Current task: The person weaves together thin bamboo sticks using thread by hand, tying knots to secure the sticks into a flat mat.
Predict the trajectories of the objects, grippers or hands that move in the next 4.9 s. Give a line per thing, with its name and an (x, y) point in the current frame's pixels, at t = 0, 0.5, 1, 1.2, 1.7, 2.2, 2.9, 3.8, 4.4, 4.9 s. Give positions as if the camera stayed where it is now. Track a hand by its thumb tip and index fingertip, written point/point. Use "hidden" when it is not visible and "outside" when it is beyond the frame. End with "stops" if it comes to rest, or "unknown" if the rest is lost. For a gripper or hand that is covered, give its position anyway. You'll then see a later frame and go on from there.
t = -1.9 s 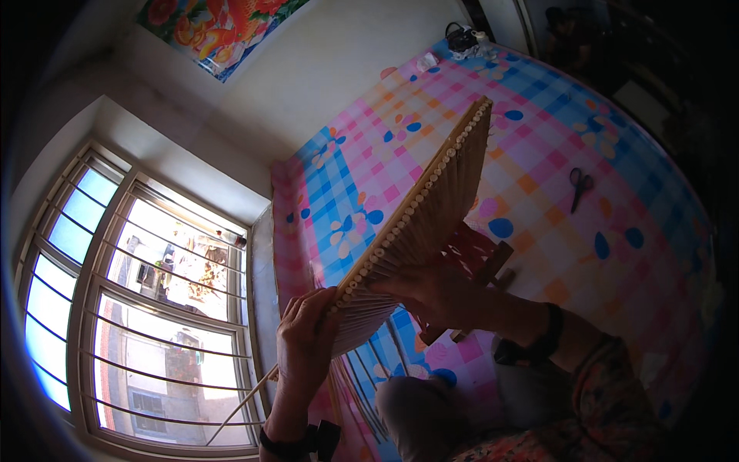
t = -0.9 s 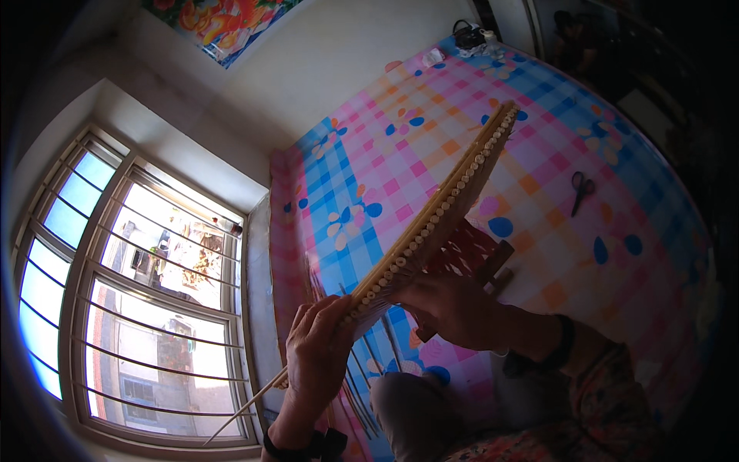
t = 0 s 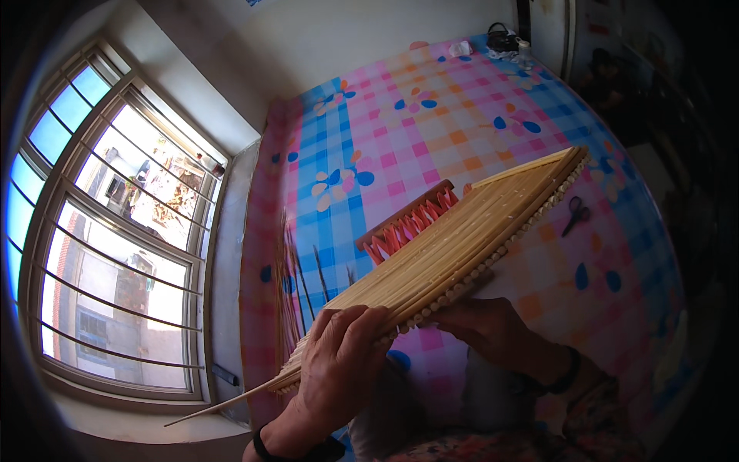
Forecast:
bamboo stick mat: (445, 254) (443, 254) (443, 253) (442, 254) (441, 257) (444, 276) (447, 274) (444, 270) (443, 271) (440, 280)
left hand: (380, 341)/(380, 308) (385, 342)/(377, 319) (388, 350)/(378, 326) (388, 350)/(377, 327) (389, 356)/(378, 333) (398, 375)/(393, 353) (406, 373)/(401, 353) (402, 373)/(400, 350) (405, 374)/(403, 353) (407, 377)/(407, 363)
right hand: (441, 329)/(424, 311) (450, 328)/(430, 311) (453, 336)/(431, 319) (452, 340)/(431, 320) (456, 342)/(433, 324) (466, 356)/(451, 346) (465, 355)/(454, 345) (462, 354)/(450, 344) (466, 358)/(443, 340) (465, 361)/(445, 349)

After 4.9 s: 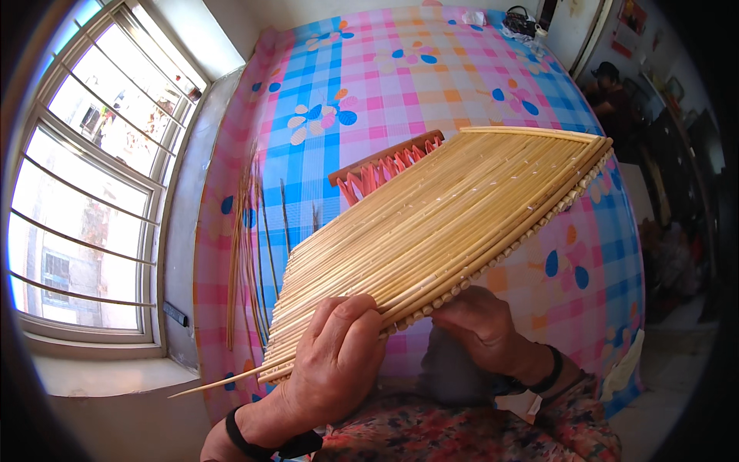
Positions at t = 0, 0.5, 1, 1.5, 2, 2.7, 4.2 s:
bamboo stick mat: (427, 226) (426, 226) (424, 226) (433, 234) (428, 230) (429, 228) (445, 235)
left hand: (376, 336)/(380, 319) (374, 338)/(377, 318) (369, 336)/(373, 318) (376, 342)/(376, 321) (373, 340)/(380, 320) (375, 339)/(378, 316) (399, 300)/(396, 285)
right hand: (440, 325)/(421, 308) (437, 326)/(419, 310) (433, 323)/(410, 306) (429, 330)/(419, 312) (437, 331)/(419, 312) (434, 327)/(418, 309) (449, 314)/(458, 311)

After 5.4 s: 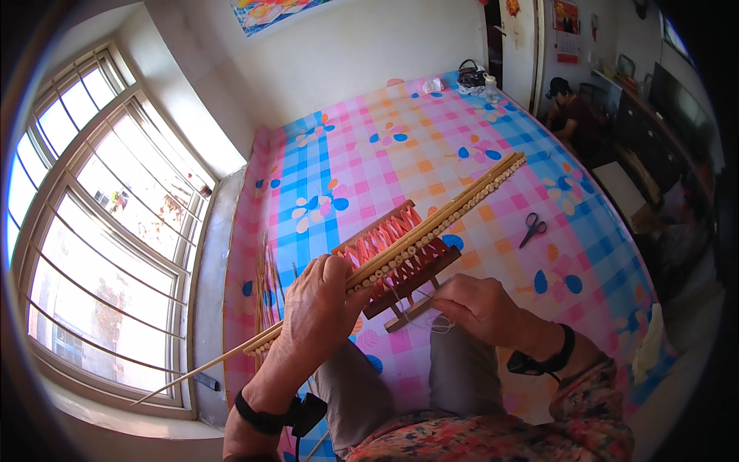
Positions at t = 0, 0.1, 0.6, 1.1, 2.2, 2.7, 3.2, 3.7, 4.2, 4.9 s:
bamboo stick mat: (395, 254) (401, 252) (400, 218) (398, 210) (394, 212) (396, 222) (395, 260) (401, 269) (410, 268) (407, 273)
needle with white thread: (430, 299) (415, 294) hidden hidden hidden hidden hidden hidden hidden hidden
left hand: (367, 293)/(345, 276) (364, 291)/(342, 273) (320, 276)/(305, 256) (307, 268)/(296, 250) (312, 272)/(298, 251) (332, 284)/(313, 269) (357, 327)/(338, 304) (363, 348)/(344, 322) (376, 350)/(352, 328) (373, 348)/(353, 328)
right hand: (435, 310)/(431, 303) (422, 303)/(416, 292) (370, 287)/(351, 252) (360, 281)/(336, 259) (359, 284)/(337, 258) (373, 292)/(354, 275) (400, 314)/(384, 302) (414, 330)/(399, 317) (420, 339)/(406, 324) (419, 339)/(403, 323)

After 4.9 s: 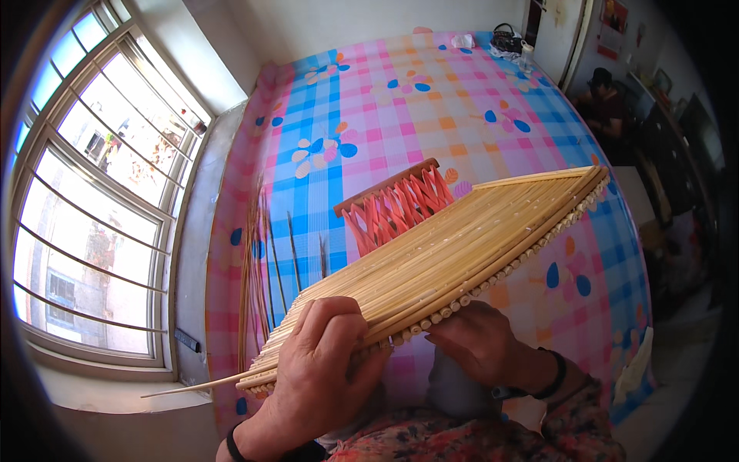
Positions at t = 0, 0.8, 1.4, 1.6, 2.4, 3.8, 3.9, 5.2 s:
bamboo stick mat: (436, 263) (440, 263) (434, 261) (433, 260) (425, 255) (426, 303) (427, 301) (411, 311)
left hand: (381, 355)/(361, 334) (383, 350)/(361, 334) (381, 348)/(366, 328) (381, 349)/(368, 328) (375, 345)/(358, 323) (397, 387)/(385, 377) (397, 389)/(385, 379) (381, 404)/(379, 395)
right hand: (434, 344)/(421, 325) (438, 347)/(427, 329) (445, 343)/(426, 325) (445, 345)/(425, 322) (431, 337)/(409, 315) (438, 378)/(425, 363) (437, 380)/(426, 365) (439, 402)/(428, 383)

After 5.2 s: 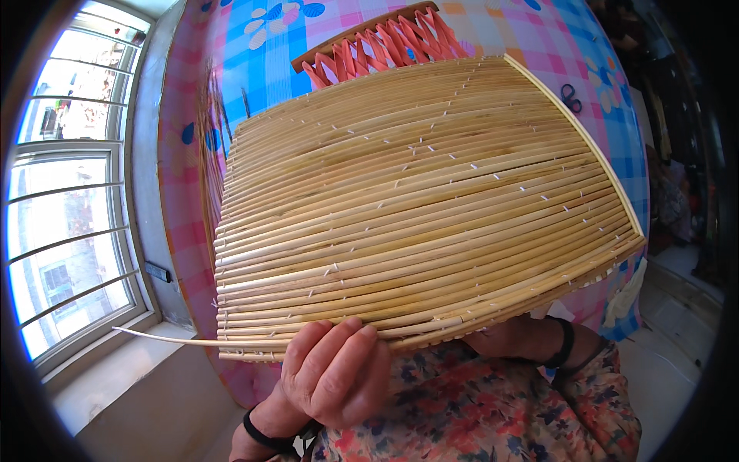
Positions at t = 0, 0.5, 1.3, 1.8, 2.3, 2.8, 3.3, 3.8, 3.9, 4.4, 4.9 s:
bamboo stick mat: (410, 202) (417, 190) (412, 188) (414, 192) (410, 199) (416, 200) (392, 187) (364, 174) (362, 173) (355, 178) (351, 169)
needle with white thread: hidden hidden hidden hidden hidden hidden hidden hidden hidden (326, 289) (358, 252)
left hand: (377, 349)/(375, 345) (373, 325)/(367, 325) (365, 315)/(357, 312) (373, 316)/(376, 305) (378, 307)/(377, 300) (383, 304)/(385, 296) (381, 292)/(381, 284) (378, 286)/(376, 280) (378, 293)/(378, 286) (366, 299)/(371, 291) (364, 295)/(361, 290)
right hand: (447, 327)/(435, 302) (423, 317)/(411, 287) (418, 298)/(405, 283) (425, 274)/(427, 275) (431, 265)/(431, 287) (444, 266)/(420, 265) (451, 333)/(450, 303) (395, 290)/(402, 277) (392, 295)/(399, 286) (301, 205)/(315, 243) (346, 225)/(324, 194)

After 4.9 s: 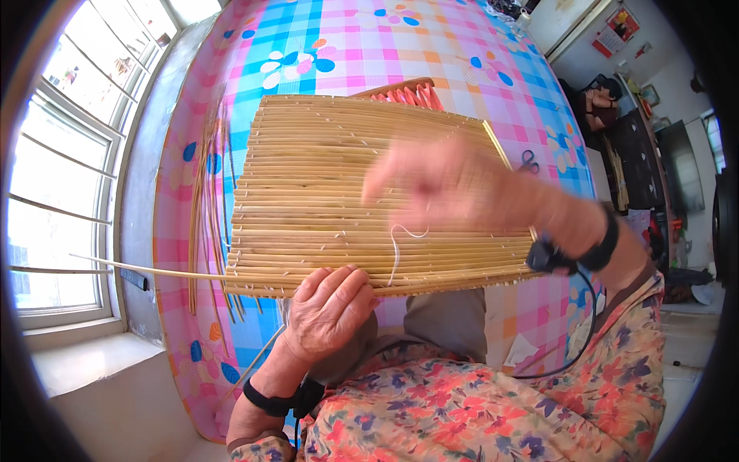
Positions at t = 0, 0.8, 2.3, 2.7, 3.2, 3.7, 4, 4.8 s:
bamboo stick mat: (369, 194) (380, 191) (385, 193) (379, 196) stops
needle with white thread: (398, 229) (431, 63) (401, 269) (397, 276) (397, 273) (397, 274) (395, 283) (394, 288)
right hand: (396, 208)/(379, 190) (399, 82)/(394, 89) (417, 266)/(414, 263) (420, 271)/(414, 274) (425, 276)/(411, 281) (424, 275)/(404, 284) (422, 276)/(401, 285) (416, 280)/(415, 280)

